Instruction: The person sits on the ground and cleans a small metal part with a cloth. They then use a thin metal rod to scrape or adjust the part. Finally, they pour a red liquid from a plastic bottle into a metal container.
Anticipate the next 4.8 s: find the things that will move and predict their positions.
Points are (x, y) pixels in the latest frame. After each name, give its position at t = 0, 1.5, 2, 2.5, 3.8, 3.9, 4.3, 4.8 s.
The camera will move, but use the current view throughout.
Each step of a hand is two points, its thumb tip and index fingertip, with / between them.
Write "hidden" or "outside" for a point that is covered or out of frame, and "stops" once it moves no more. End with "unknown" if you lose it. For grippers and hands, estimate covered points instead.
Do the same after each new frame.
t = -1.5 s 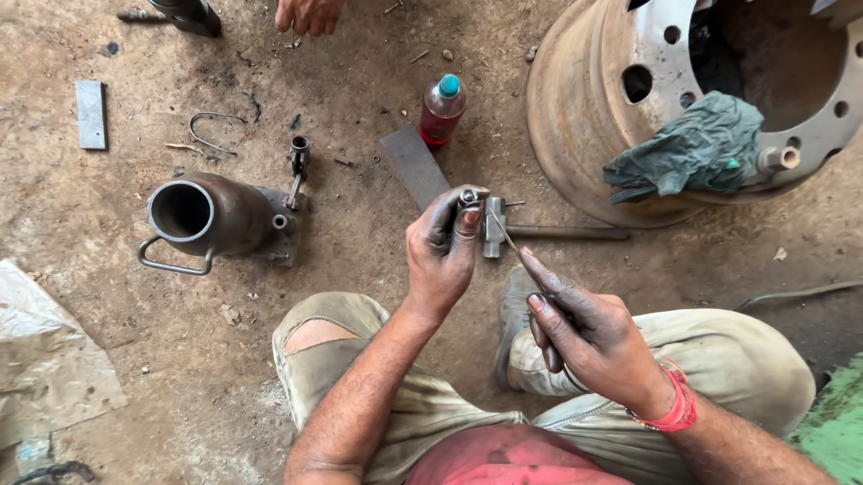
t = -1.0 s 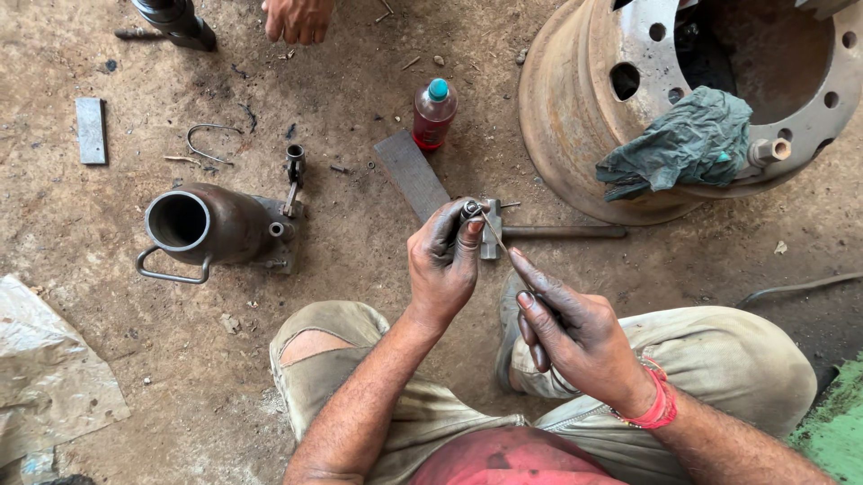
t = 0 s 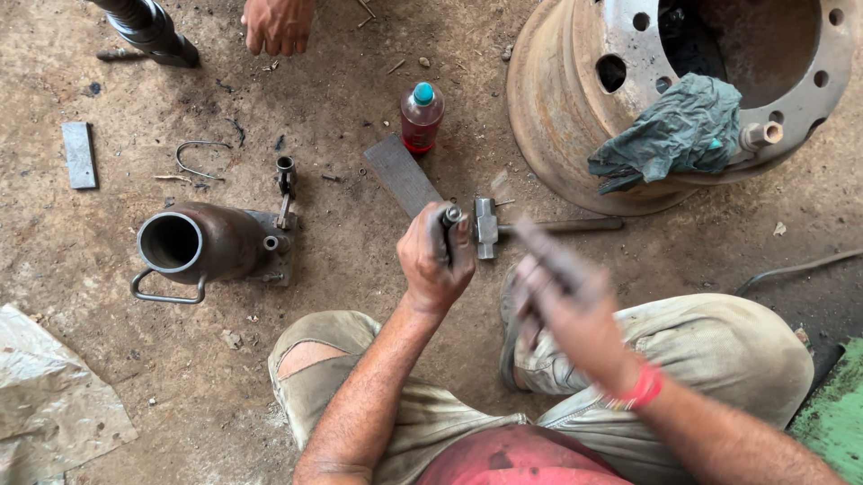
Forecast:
small cylindrical metal plunger: (450, 216) (466, 230) (488, 238) (338, 174) (467, 269) (463, 281) (446, 291) (450, 288)
thin metal rod with looped end: (537, 263) (606, 240) (600, 220) (651, 222) (536, 269) (531, 272) (525, 283) (516, 284)
small seal ring: hidden hidden hidden hidden (497, 266) (493, 275) (491, 285) (480, 292)
left hand: (464, 213)/(456, 211) (482, 219)/(484, 231) (506, 244)/(496, 236) (342, 173)/(330, 167) (485, 277)/(481, 228) (478, 291)/(472, 234) (475, 298)/(473, 277) (474, 293)/(475, 284)
right hand: (529, 263)/(523, 211) (592, 240)/(610, 180) (593, 219)/(589, 184) (643, 244)/(625, 225) (518, 276)/(507, 269) (512, 284)/(503, 276) (506, 288)/(499, 292) (491, 301)/(488, 297)

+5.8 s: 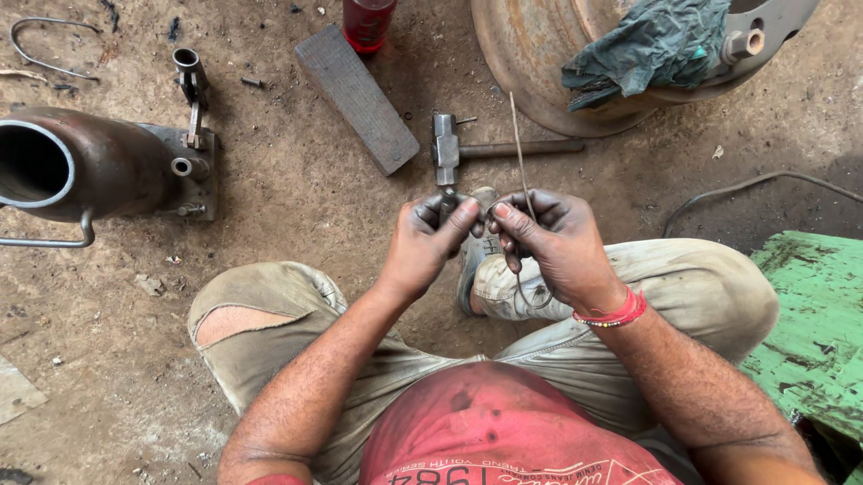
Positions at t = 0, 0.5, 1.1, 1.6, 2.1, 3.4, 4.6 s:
small cylindrical metal plunger: (448, 205) (446, 211) (447, 201) (389, 148) (385, 124) (467, 166) (461, 135)
thin metal rod with looped end: (527, 202) (529, 200) (523, 199) (541, 164) (553, 163) (534, 165) (514, 216)
left hand: (476, 208)/(479, 217) (487, 216)/(483, 201) (473, 209)/(462, 192) (395, 152)/(380, 135) (369, 125)/(370, 113) (498, 175)/(490, 129) (473, 141)/(465, 134)
right hand: (504, 210)/(494, 213) (503, 211)/(494, 206) (494, 202)/(491, 200) (506, 162)/(512, 145) (520, 171)/(514, 160) (516, 178)/(518, 164) (508, 211)/(495, 249)

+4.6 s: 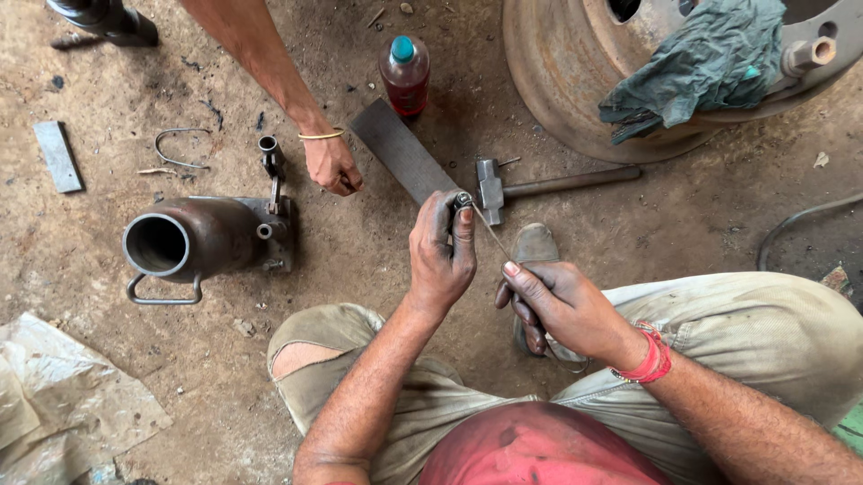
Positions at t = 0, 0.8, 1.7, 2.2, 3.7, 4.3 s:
small cylindrical metal plunger: (461, 202) (466, 206) (459, 209) (466, 221) (468, 267) (467, 265)
thin metal rod with looped end: (523, 275) (523, 284) (538, 298) (571, 289) (613, 306) (644, 293)
left hand: (472, 207)/(467, 200) (472, 211)/(466, 202) (461, 213)/(465, 207) (466, 225)/(472, 225) (465, 276)/(483, 243) (462, 266)/(476, 243)
right hand: (514, 271)/(507, 308) (514, 268)/(501, 305) (520, 272)/(492, 233) (546, 269)/(510, 240) (563, 306)/(514, 270) (569, 297)/(527, 268)

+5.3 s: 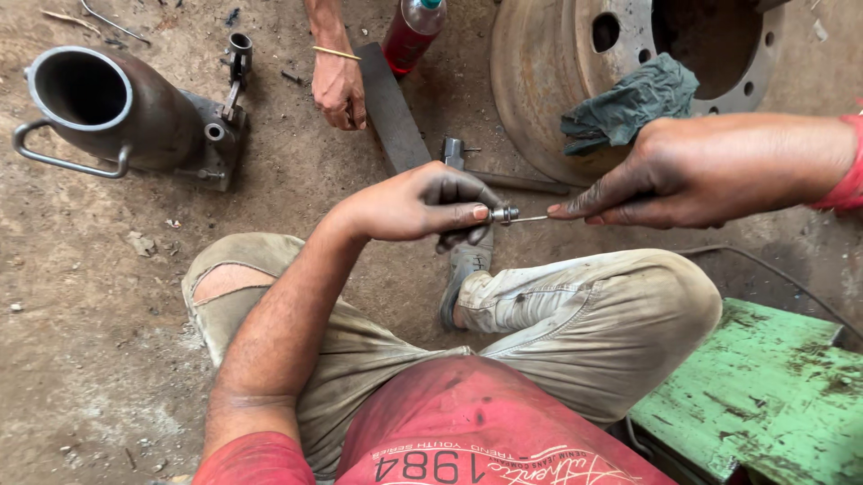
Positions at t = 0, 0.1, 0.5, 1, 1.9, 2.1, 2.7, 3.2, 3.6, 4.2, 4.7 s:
small cylindrical metal plunger: (494, 214) (495, 219) (486, 201) (493, 213) (519, 205) (519, 202) (510, 213) (505, 237) (501, 231) (461, 128) (466, 127)
thin metal rod with looped end: (634, 207) (630, 207) (630, 204) (630, 217) (635, 221) (634, 209) (626, 198) (617, 203) (622, 207) (621, 179) (621, 152)
left hand: (482, 217)/(494, 224) (481, 216)/(482, 217) (496, 223)/(465, 201) (495, 238)/(469, 204) (514, 220)/(514, 195) (516, 231)/(509, 190) (501, 242)/(484, 205) (497, 255)/(481, 223) (496, 234)/(498, 211) (458, 129)/(465, 137) (454, 118)/(464, 133)
right hand: (610, 230)/(562, 219) (608, 230)/(554, 221) (610, 219)/(540, 213) (653, 237)/(544, 208) (644, 233)/(559, 217) (635, 221)/(558, 213) (613, 207)/(551, 215) (619, 221)/(541, 219) (650, 236)/(546, 218) (651, 236)/(592, 220) (606, 173)/(570, 112)

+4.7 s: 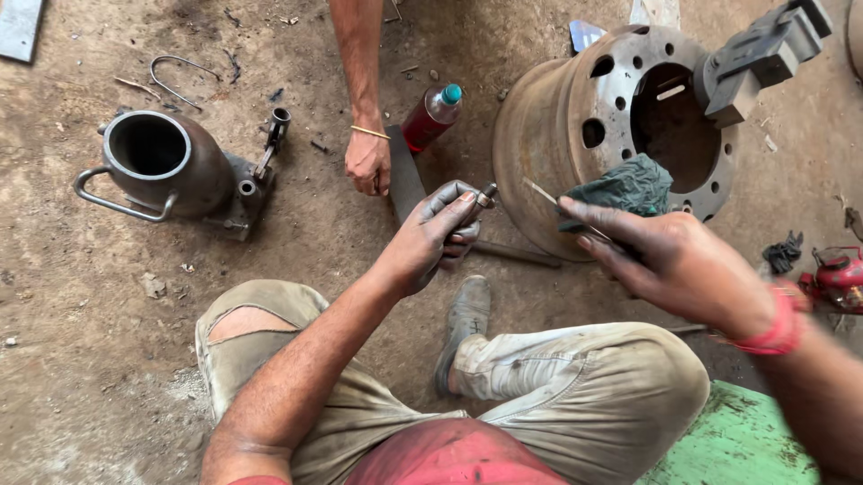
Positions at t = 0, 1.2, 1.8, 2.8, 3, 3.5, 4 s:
small cylindrical metal plunger: (477, 205) (447, 224) (437, 216) (407, 233) (408, 215) (388, 229) hidden
thin metal rod with looped end: (607, 240) (533, 215) (501, 192) (472, 216) (473, 214) (473, 209) (474, 203)
left hand: (468, 197)/(475, 209) (445, 208)/(467, 219) (440, 213)/(443, 213) (428, 223)/(433, 230) (403, 207)/(414, 212) (360, 202)/(392, 213) (244, 261)/(239, 237)
right hand: (594, 255)/(566, 203) (525, 208)/(513, 197) (504, 202)/(502, 199) (485, 210)/(486, 197) (436, 243)/(424, 233) (409, 243)/(403, 236) (427, 142)/(456, 84)

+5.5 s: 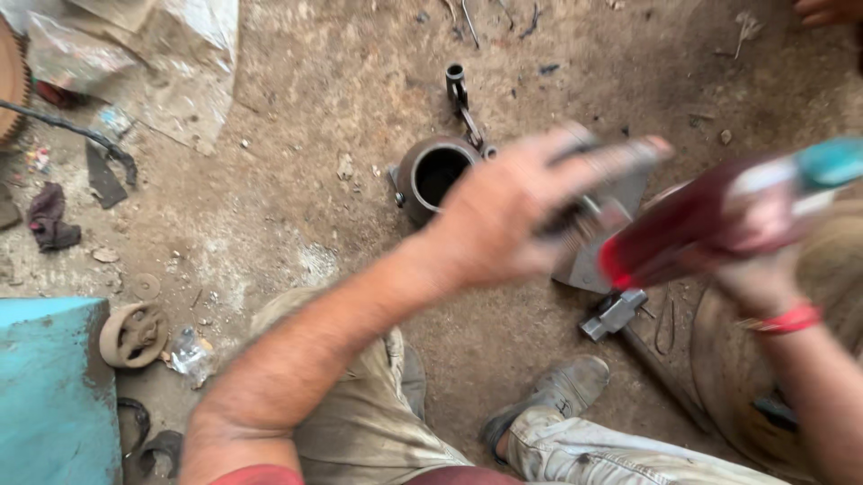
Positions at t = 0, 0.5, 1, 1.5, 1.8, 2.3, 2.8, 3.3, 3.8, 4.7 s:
plastic bottle of red liquid: (721, 216) (580, 322) (542, 305) (545, 291) (561, 285) (579, 282) (583, 277) (585, 281) (569, 255) (569, 255)
teal bottle cap: (832, 163) (562, 318) (524, 300) (528, 283) hidden hidden hidden hidden hidden hidden
left hand: (610, 235)/(643, 156) (538, 340)/(573, 314) (527, 310)/(503, 285) (499, 287)/(516, 253) (469, 341)/(461, 332) (488, 379)/(495, 370) (498, 364)/(507, 354) (516, 316)/(502, 301) (503, 294)/(492, 268) (491, 294)/(480, 279)
right hand: (676, 250)/(686, 202) (567, 368)/(558, 285) (539, 345)/(540, 264) (542, 328)/(539, 257) (545, 310)/(540, 238) (540, 267)/(535, 243) (538, 249)/(537, 239) (544, 225)/(533, 248) (557, 206)/(530, 247) (551, 202)/(526, 237)

